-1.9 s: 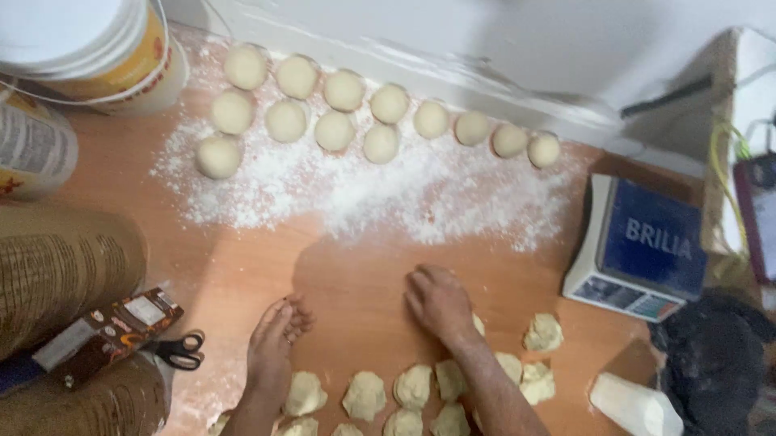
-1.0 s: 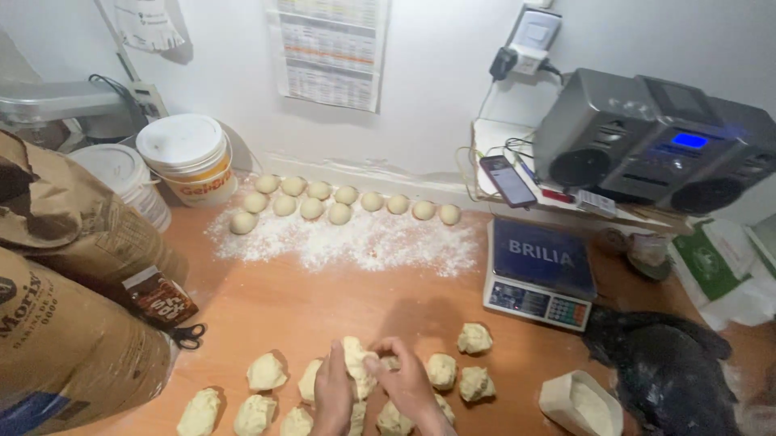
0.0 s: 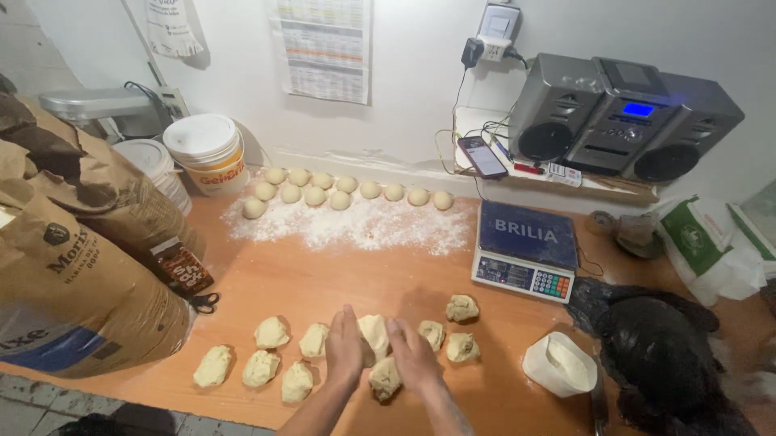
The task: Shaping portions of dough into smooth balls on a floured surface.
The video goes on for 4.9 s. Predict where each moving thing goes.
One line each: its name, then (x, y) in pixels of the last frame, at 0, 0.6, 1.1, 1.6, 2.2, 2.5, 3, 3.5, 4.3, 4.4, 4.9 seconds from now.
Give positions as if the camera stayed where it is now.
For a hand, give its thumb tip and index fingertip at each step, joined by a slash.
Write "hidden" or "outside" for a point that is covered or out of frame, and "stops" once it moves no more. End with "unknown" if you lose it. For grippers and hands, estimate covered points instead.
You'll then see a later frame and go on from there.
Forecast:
pale dough portion: (373, 338) (353, 356) (350, 356) (353, 363) (389, 329) (367, 363) (367, 357) (329, 383) (374, 333) (348, 337) (425, 344)
left hand: (349, 314)/(364, 328) (344, 317)/(352, 319) (352, 319)/(371, 328) (355, 323)/(370, 327) (361, 320)/(374, 330) (357, 325)/(369, 337) (354, 324)/(372, 331) (337, 339)/(369, 337) (369, 298)/(415, 293) (338, 280)/(387, 266) (390, 303)/(441, 289)
right hand: (384, 329)/(381, 329) (359, 323)/(361, 330) (366, 318)/(363, 322) (374, 322)/(369, 324) (424, 312)/(410, 311) (377, 325)/(384, 331) (389, 313)/(399, 312) (324, 367)/(332, 347) (381, 343)/(407, 301) (363, 369)/(382, 322) (413, 348)/(453, 302)

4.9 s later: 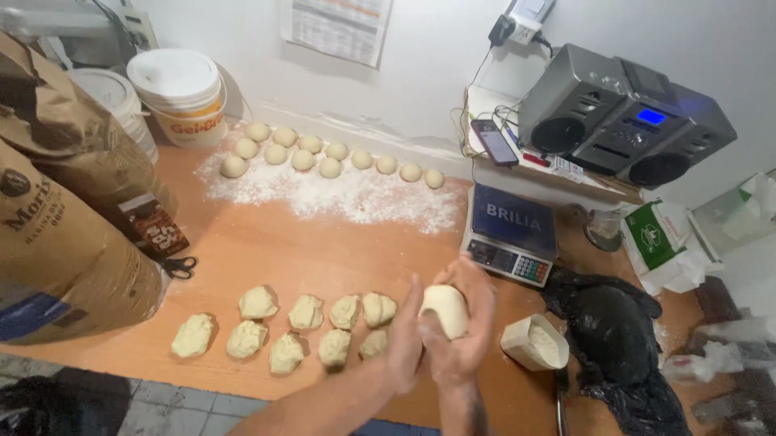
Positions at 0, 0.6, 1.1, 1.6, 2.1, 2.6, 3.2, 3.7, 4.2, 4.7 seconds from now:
pale dough portion: (444, 311) (455, 313) (408, 322) (367, 316) (389, 310) (388, 343) (434, 347) (454, 359) (452, 341) (396, 343)
left hand: (400, 266)/(450, 257) (407, 270)/(453, 253) (367, 251)/(421, 234) (344, 245)/(404, 235) (353, 267)/(414, 259) (356, 261)/(414, 247) (389, 263)/(442, 245) (417, 285)/(463, 272) (407, 290)/(456, 274) (356, 281)/(406, 270)
right hand: (426, 314)/(468, 270) (424, 326)/(453, 278) (382, 354)/(413, 287) (334, 338)/(382, 282) (363, 326)/(405, 279) (350, 373)/(392, 315) (406, 370)/(437, 315) (435, 371)/(459, 318) (422, 355)/(452, 304) (362, 366)/(396, 312)

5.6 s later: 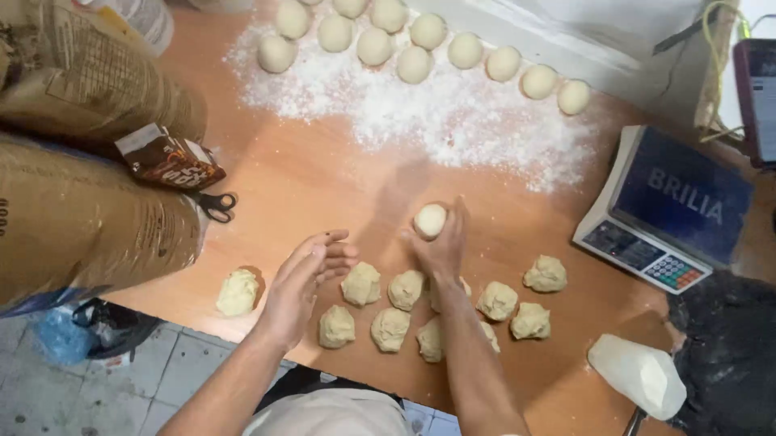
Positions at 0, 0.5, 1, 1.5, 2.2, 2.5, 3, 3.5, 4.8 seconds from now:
pale dough portion: (429, 220) (502, 169) (432, 183) (394, 152) (430, 71) (428, 69) (427, 56) stops
pale dough portion: (406, 288) (406, 288) (406, 288) (406, 288) (406, 288) (406, 288) (393, 268) (386, 284) (444, 331)
left hand: (316, 252)/(344, 239) (353, 221)/(348, 201) (353, 218)/(350, 201) (362, 158)/(387, 158) (321, 219)/(336, 223) (333, 219)/(344, 222) (337, 224)/(346, 221) (362, 274)/(366, 265) (413, 252)/(421, 256)
right hand: (405, 230)/(452, 201) (542, 172)/(519, 137) (409, 204)/(443, 168) (381, 179)/(407, 141) (426, 101)/(437, 69) (426, 99)/(434, 69) (381, 269)/(385, 255) (382, 300)/(379, 271) (463, 273)/(455, 262)

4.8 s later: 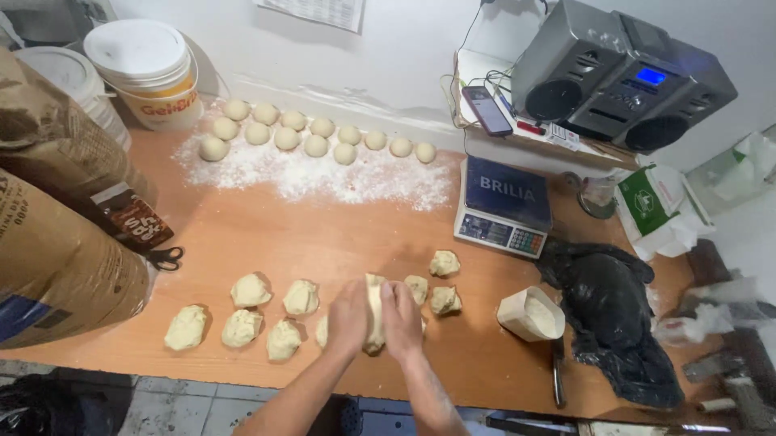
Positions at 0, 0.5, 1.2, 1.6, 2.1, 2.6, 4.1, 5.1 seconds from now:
pale dough portion: (375, 312) (403, 323) (378, 315) (379, 296) (370, 303) (384, 303) (347, 292) (396, 285)
left hand: (351, 278)/(361, 289) (379, 281)/(386, 285) (363, 278)/(372, 285) (353, 273)/(357, 280) (349, 276)/(360, 272) (352, 274)/(362, 284) (322, 233)/(362, 224) (346, 225)/(396, 204)
right hand: (389, 283)/(387, 286) (408, 283)/(397, 287) (417, 280)/(405, 287) (410, 275)/(402, 285) (419, 285)/(408, 289) (433, 285)/(411, 282) (374, 274)/(384, 247) (374, 304)/(402, 257)

